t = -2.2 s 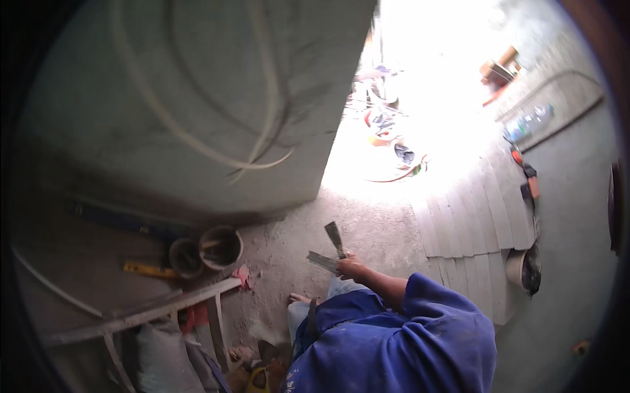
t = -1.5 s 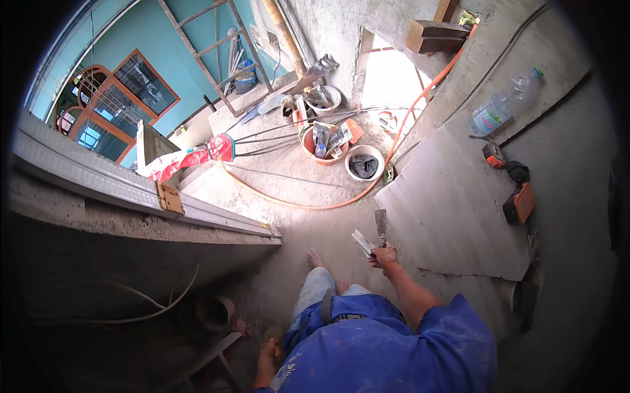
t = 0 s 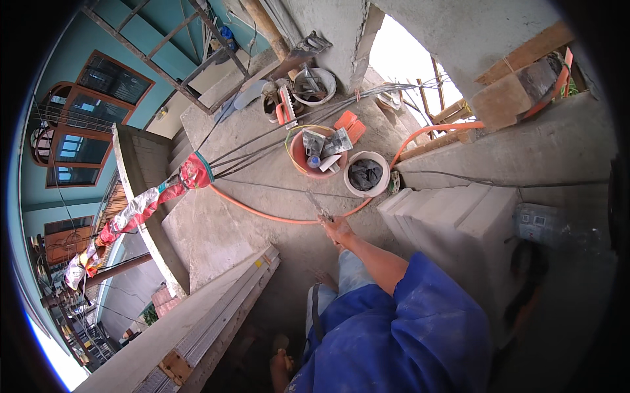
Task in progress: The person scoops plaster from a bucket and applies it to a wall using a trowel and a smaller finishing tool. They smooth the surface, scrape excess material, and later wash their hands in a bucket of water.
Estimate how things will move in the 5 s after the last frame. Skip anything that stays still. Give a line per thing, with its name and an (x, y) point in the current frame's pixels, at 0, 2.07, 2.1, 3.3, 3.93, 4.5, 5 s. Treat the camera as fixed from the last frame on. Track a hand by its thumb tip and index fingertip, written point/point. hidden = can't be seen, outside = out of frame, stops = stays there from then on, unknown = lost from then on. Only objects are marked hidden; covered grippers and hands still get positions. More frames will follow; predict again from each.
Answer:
pointed trowel with wooden handle: (281, 345) (483, 369) (484, 367) (483, 342) stops
putty knife with dark handle: (326, 217) outside outside (483, 349) (482, 355) stops
left hand: (282, 350)/(288, 356) (478, 364)/(482, 355) (481, 362)/(485, 353) (507, 317)/(502, 314) stops
right hand: (319, 221)/(327, 228) outside outside (486, 345)/(484, 346) (483, 352)/(482, 352) stops

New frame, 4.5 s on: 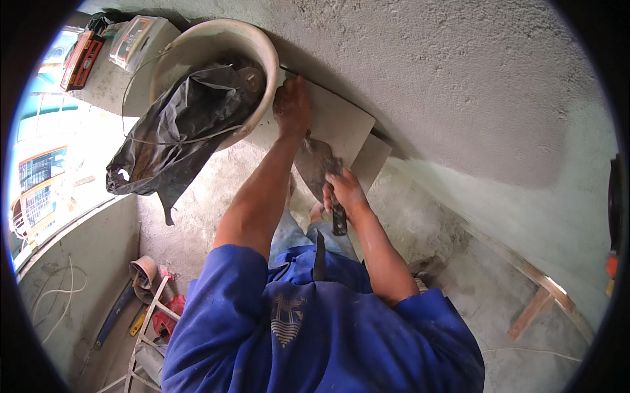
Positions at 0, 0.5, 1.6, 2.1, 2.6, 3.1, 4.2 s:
pointed trowel with wooden handle: (311, 154) (313, 155) (309, 157) (309, 156) (329, 151) (324, 160) (334, 150)
putty knife with dark handle: (336, 191) (338, 190) (327, 184) (329, 168) (351, 194) (347, 169) (328, 171)
left hand: (303, 85)/(297, 81) (306, 88)/(302, 82) (309, 86)/(302, 83) (306, 85)/(302, 85) (283, 104)/(274, 99) (292, 192)/(288, 183) (312, 184)/(300, 175)
right hand: (329, 172)/(330, 174) (327, 172)/(329, 172) (322, 166)/(323, 167) (321, 153)/(322, 154) (348, 187)/(345, 188) (345, 177)/(351, 177) (329, 176)/(335, 179)

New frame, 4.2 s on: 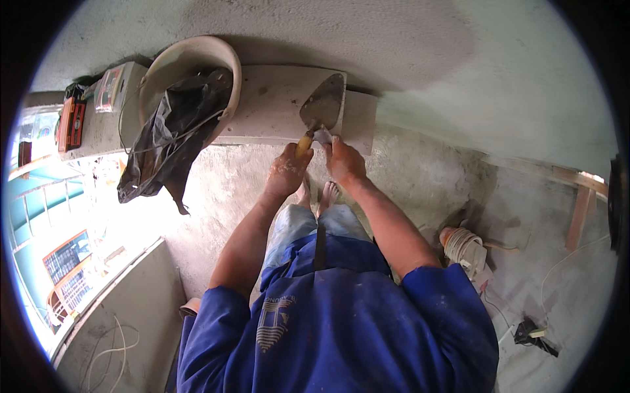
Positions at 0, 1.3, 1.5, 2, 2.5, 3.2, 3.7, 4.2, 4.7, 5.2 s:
putty knife with dark handle: (325, 139) (328, 137) (327, 137) (333, 140) (338, 136) (330, 139) (330, 144) (330, 139) (352, 120) (331, 134)
left hand: (312, 152)/(300, 150) (317, 159)/(307, 157) (316, 163)/(306, 163) (316, 163)/(305, 165) (317, 162)/(306, 164) (317, 158)/(308, 162) (319, 159)/(309, 164) (317, 159)/(309, 165) (316, 160)/(305, 160) (316, 156)/(305, 159)
right hand: (328, 142)/(335, 144) (330, 154)/(332, 144) (328, 153)/(330, 148) (336, 153)/(338, 147) (335, 143)/(341, 142) (329, 148)/(335, 147) (331, 163)/(335, 156) (333, 155)/(337, 145) (342, 129)/(346, 125) (333, 139)/(337, 133)

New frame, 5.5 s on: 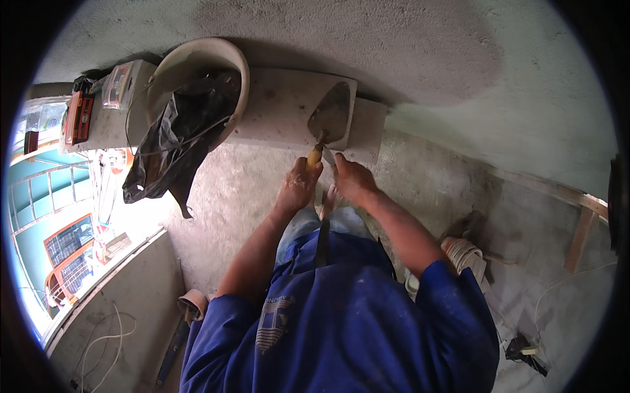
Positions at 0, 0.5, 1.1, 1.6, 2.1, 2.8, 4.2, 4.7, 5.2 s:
pointed trowel with wooden handle: (327, 123) (329, 129) (329, 128) (329, 126) (331, 134) (334, 143) (327, 143) (320, 139) (319, 146)
putty knife with dark handle: (330, 158) (362, 115) (353, 138) (334, 155) (350, 155) (363, 114) (339, 107) (323, 147) (308, 113)
left hand: (319, 165)/(308, 165) (313, 169)/(305, 170) (316, 170)/(307, 171) (317, 170)/(308, 172) (307, 174)/(303, 168) (306, 165)/(297, 156) (300, 164)/(289, 159) (301, 166)/(290, 156) (301, 168)/(293, 154)
right hand: (335, 165)/(337, 158) (359, 126)/(364, 126) (350, 147)/(357, 146) (334, 161)/(340, 158) (348, 166)/(353, 166) (351, 129)/(356, 123) (336, 119)/(348, 119) (331, 141)/(328, 135) (330, 140)/(328, 133)

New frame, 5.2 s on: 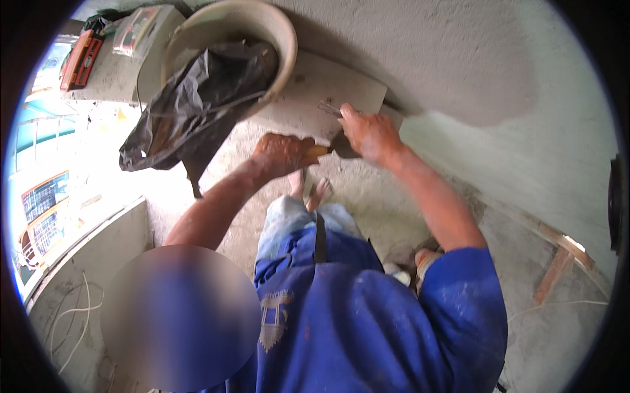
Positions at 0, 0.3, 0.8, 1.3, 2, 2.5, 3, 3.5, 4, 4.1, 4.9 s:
pointed trowel with wooden handle: (338, 145) (343, 146) (348, 153) (365, 162) (379, 142) (372, 123) (338, 133) stops
putty knife with dark handle: (334, 110) (349, 120) (367, 122) (381, 159) (377, 177) (354, 203) (379, 158) (355, 143) (360, 137) (354, 143) (352, 131)
left hand: (315, 164)/(308, 147) (315, 165)/(308, 151) (318, 174)/(316, 155) (331, 185)/(331, 161) (346, 186)/(342, 183) (337, 174)/(340, 174) (306, 166)/(323, 174) (318, 171)/(330, 177) (318, 174)/(328, 183) stops
right hand: (350, 142)/(349, 134) (359, 140)/(363, 133) (366, 139)/(375, 138) (385, 176)/(392, 170) (372, 186)/(378, 175) (364, 195)/(366, 190) (375, 165)/(379, 164) (355, 149)/(364, 147) (358, 139)/(367, 139) (355, 145)/(364, 144) (351, 137)/(362, 138)

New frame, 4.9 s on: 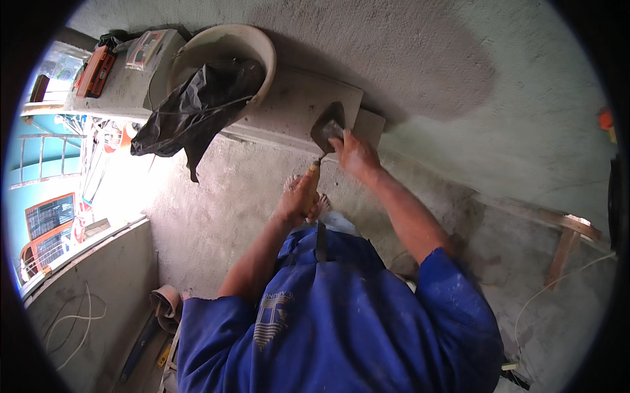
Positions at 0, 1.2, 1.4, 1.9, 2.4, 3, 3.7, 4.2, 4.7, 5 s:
pointed trowel with wooden handle: (323, 136) (326, 119) (340, 121) (351, 120) (362, 124) (357, 116) (340, 122) (323, 126) stops
putty knife with dark handle: (336, 133) (383, 163) (413, 156) (340, 172) (413, 159) (389, 162) (368, 167) (354, 164) (357, 126) (344, 120)
left hand: (308, 171)/(316, 184) (297, 161)/(321, 165) (310, 164)/(330, 167) (313, 162)/(330, 165) (324, 164)/(325, 153) (326, 171)/(312, 149) (313, 176)/(302, 153) (309, 169)/(302, 149) stops
right hand: (335, 137)/(346, 139) (382, 164)/(386, 171) (383, 158)/(384, 160) (354, 173)/(359, 169) (403, 154)/(401, 163) (388, 172)/(390, 170) (362, 166)/(363, 155) (361, 161)/(355, 148) (345, 131)/(345, 134) (340, 118)/(345, 124)

